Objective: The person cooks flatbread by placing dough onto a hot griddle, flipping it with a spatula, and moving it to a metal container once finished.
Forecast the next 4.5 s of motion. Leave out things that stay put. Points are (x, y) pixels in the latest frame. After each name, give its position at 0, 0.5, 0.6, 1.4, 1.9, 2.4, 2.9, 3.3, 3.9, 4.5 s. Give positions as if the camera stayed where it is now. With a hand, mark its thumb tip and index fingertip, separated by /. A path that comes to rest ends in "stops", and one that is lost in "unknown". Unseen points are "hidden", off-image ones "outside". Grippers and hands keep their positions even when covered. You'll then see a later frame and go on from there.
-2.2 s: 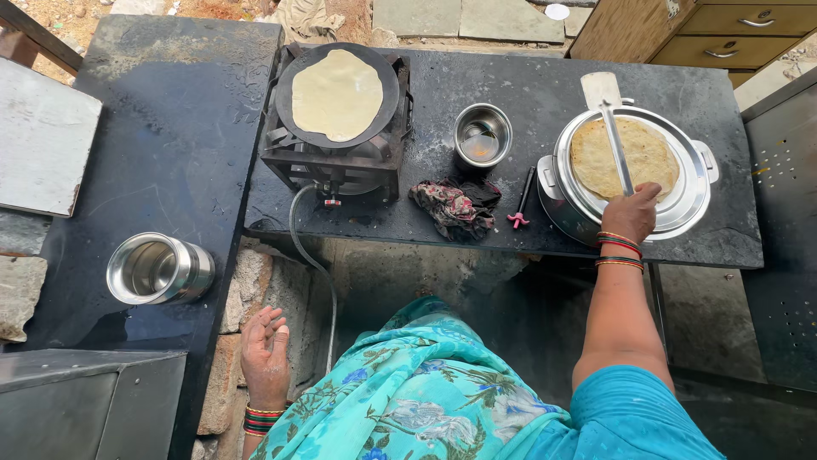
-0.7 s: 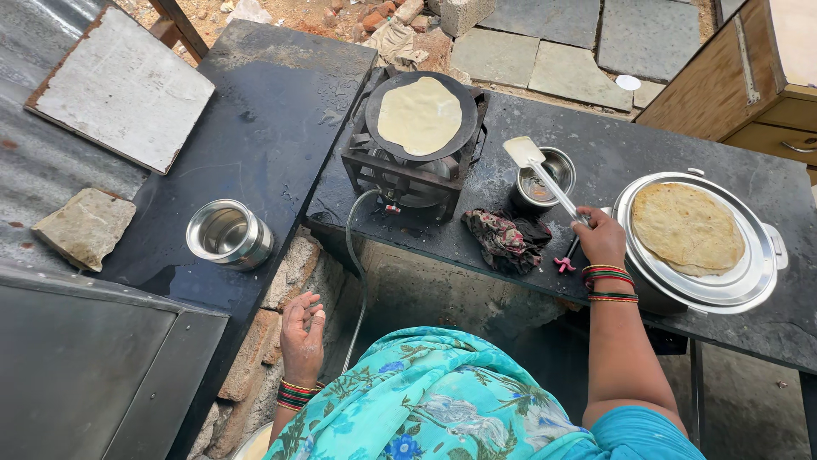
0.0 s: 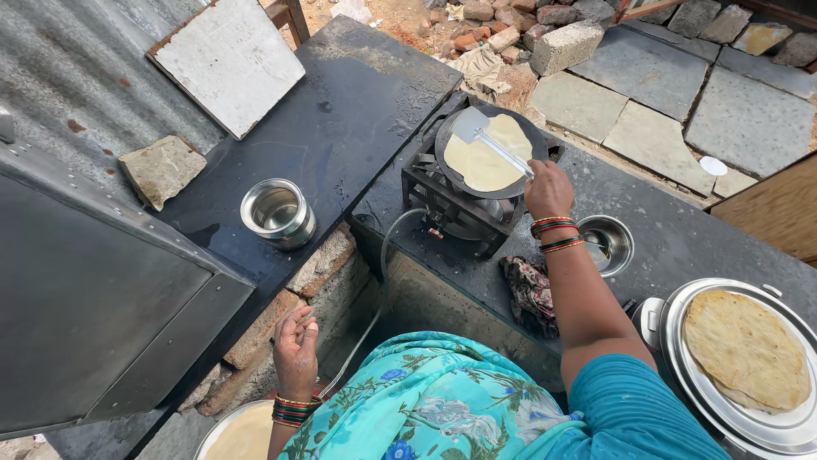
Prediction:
metal spatula: (498, 148) (581, 149) (591, 163) (568, 216) (569, 197) (603, 151) (560, 138) (524, 131) (546, 95) (559, 156)
left hand: (313, 325)/(309, 309) (307, 329)/(302, 314) (309, 325)/(306, 310) (331, 355)/(333, 341) (364, 308)/(365, 308) (425, 215)/(405, 190) (453, 225)/(450, 216) (422, 222)/(423, 222) (373, 163)/(374, 162) (417, 129)/(418, 117)
right hand: (531, 180)/(529, 164) (609, 182)/(606, 168) (623, 198)/(619, 183) (582, 276)/(603, 257) (583, 251)/(597, 234) (619, 201)/(624, 182) (597, 175)/(593, 162) (557, 160)/(556, 146) (551, 143)/(560, 130) (571, 187)/(580, 177)

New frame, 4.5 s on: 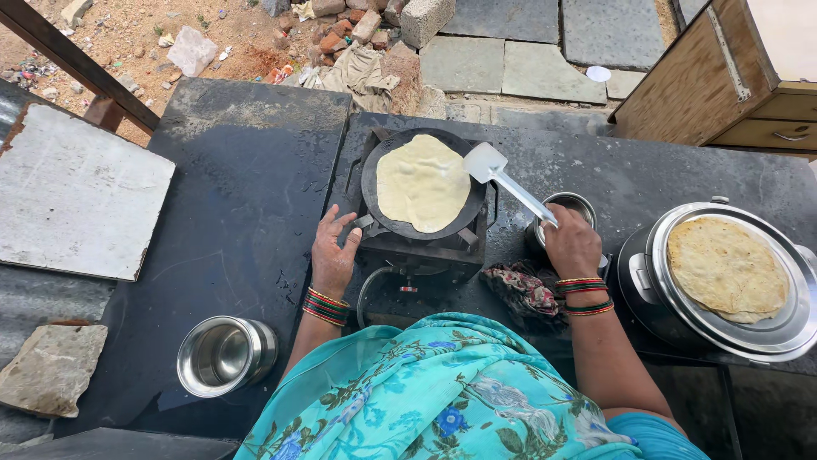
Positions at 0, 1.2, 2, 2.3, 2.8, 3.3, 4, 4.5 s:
metal spatula: (518, 193) (536, 180) (532, 164) (531, 186) (527, 195) (478, 204) (497, 180) (531, 199)
left hand: (359, 231)/(353, 215) (333, 285)/(310, 266) (339, 307)/(317, 290) (338, 307)/(320, 291) (322, 305)/(306, 289) (304, 309)/(294, 295) (300, 295)/(296, 284) (325, 279)/(321, 267)
right hand: (546, 223)/(550, 207) (565, 210)/(576, 205) (563, 198)/(568, 186) (560, 211)/(563, 195) (552, 217)/(556, 202) (497, 221)/(497, 207) (524, 222)/(526, 203) (549, 233)/(540, 231)

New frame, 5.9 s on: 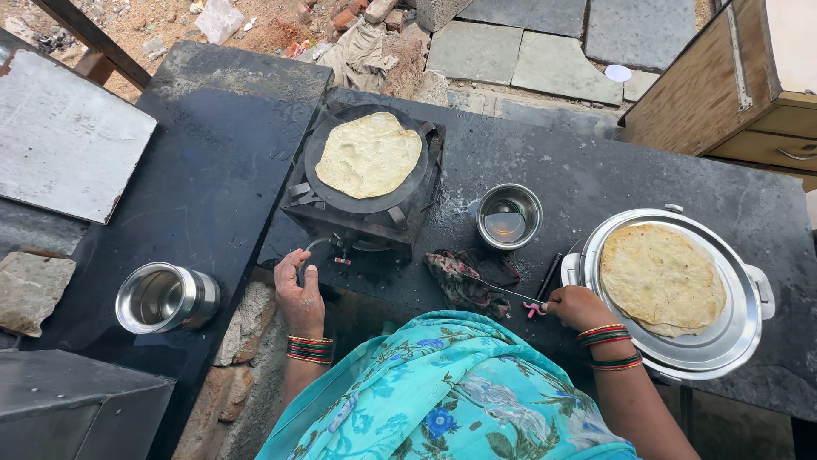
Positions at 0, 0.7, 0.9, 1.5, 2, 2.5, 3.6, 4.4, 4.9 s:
metal spatula: (500, 289) (460, 198) (427, 198) (367, 146) (395, 163) (419, 162) (419, 183) (395, 211) (394, 198)
round flatbread: (369, 155) (369, 155) (360, 151) (348, 99) (308, 159) (308, 159) (308, 159) (310, 165) (314, 159)
left hand: (311, 266)/(308, 255) (279, 275)/(273, 263) (247, 271)/(242, 261) (171, 252)/(167, 241) (181, 223)/(173, 209) (189, 211)/(174, 191) (188, 229)/(170, 212) (162, 242)/(146, 227) (148, 244)/(130, 230)
right hand: (545, 307)/(551, 309) (488, 216)/(491, 204) (455, 213)/(457, 202) (391, 180)/(386, 157) (418, 208)/(422, 190) (437, 204)/(450, 197) (441, 208)/(449, 197) (428, 234)/(437, 221) (421, 224)/(428, 211)

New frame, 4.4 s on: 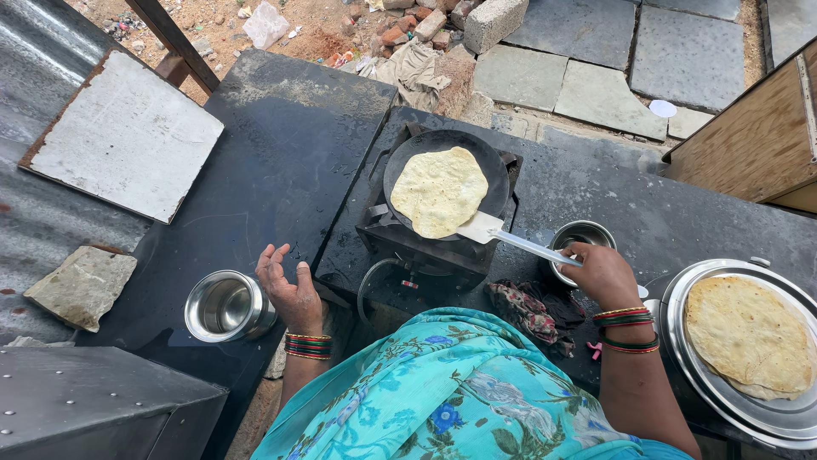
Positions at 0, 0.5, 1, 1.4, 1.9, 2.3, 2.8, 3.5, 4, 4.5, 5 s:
metal spatula: (521, 243) (521, 229) (474, 206) (494, 169) (531, 184) (480, 190) (514, 166) (542, 220) (495, 224) (532, 181) (531, 210)
round flatbread: (439, 192) (439, 185) (424, 188) (431, 137) (433, 164) (428, 161) (471, 118) (446, 197) (447, 195) (498, 131) (458, 194)
left hand: (303, 263)/(290, 247) (292, 265)/(277, 250) (297, 265)/(282, 249) (289, 264)/(276, 248) (298, 260)/(285, 243) (290, 269)/(278, 252) (281, 271)/(266, 254) (313, 255)/(301, 237) (305, 261)/(293, 243) (295, 263)/(282, 247) (308, 258)/(295, 241)
right hand: (562, 270)/(567, 257) (554, 259)/(558, 245) (500, 234)/(504, 220) (535, 207)/(535, 185) (558, 217)/(561, 201) (503, 212)/(506, 198) (538, 204)/(543, 186) (570, 251)/(575, 236) (521, 252)/(523, 238) (565, 227)/(562, 206) (559, 246)/(562, 226)

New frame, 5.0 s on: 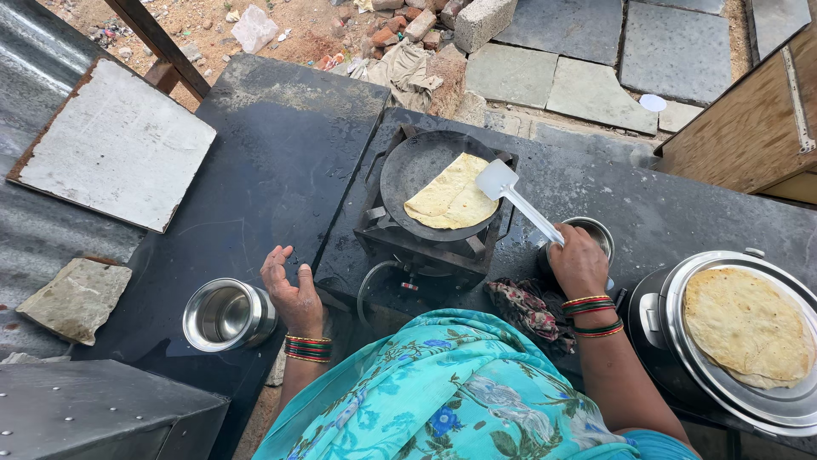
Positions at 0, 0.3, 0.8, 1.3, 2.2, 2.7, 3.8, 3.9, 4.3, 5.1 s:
metal spatula: (526, 210) (513, 209) (476, 201) (553, 217) (492, 192) (536, 203) (604, 263) (660, 294) outside (785, 312)
round flatbread: (454, 195) (454, 195) (449, 194) (445, 190) (460, 145) (434, 188) (554, 214) (617, 237) outside (750, 307)
left hand: (306, 266)/(292, 249) (305, 266)/(291, 251) (295, 273)/(281, 258) (305, 265)/(292, 250) (283, 283)/(268, 267) (300, 267)/(286, 250) (365, 231)/(358, 210) (392, 227)/(389, 206) (460, 229)/(462, 205) (430, 276)/(422, 254)
right hand: (555, 244)/(558, 225) (541, 241)/(543, 224) (509, 235)/(509, 218) (586, 248)/(588, 230) (520, 226)/(512, 201) (568, 239)/(568, 223) (605, 300)/(610, 286) (651, 333)/(659, 321) outside (777, 363)/(791, 352)

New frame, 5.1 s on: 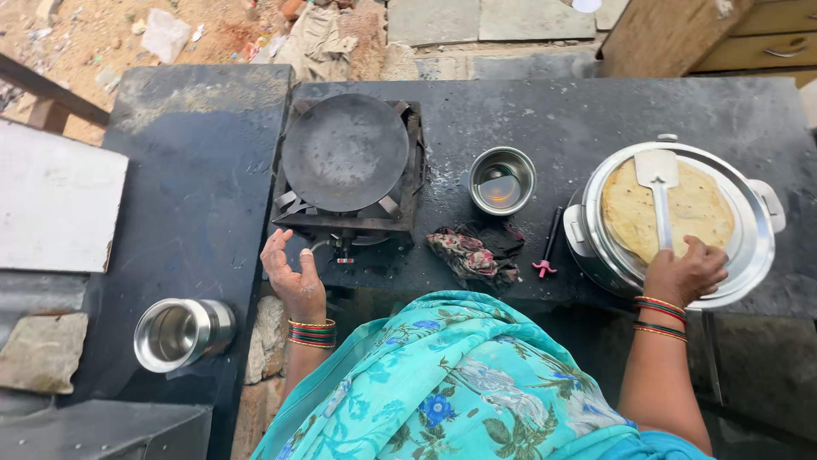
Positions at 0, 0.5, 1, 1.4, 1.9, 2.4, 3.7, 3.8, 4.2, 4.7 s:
metal spatula: (661, 211) (600, 203) stops
round raw dough sheet: hidden outside outside outside outside outside outside outside (245, 273) (284, 126)
left hand: (305, 253)/(290, 233) (276, 387)/(258, 376) outside outside outside outside outside outside (241, 416)/(219, 404) (249, 388)/(229, 380)
right hand: (670, 260)/(681, 247) (382, 240)/(369, 230) (282, 422)/(272, 427) outside outside outside outside outside (217, 293)/(222, 287) (268, 148)/(262, 123)

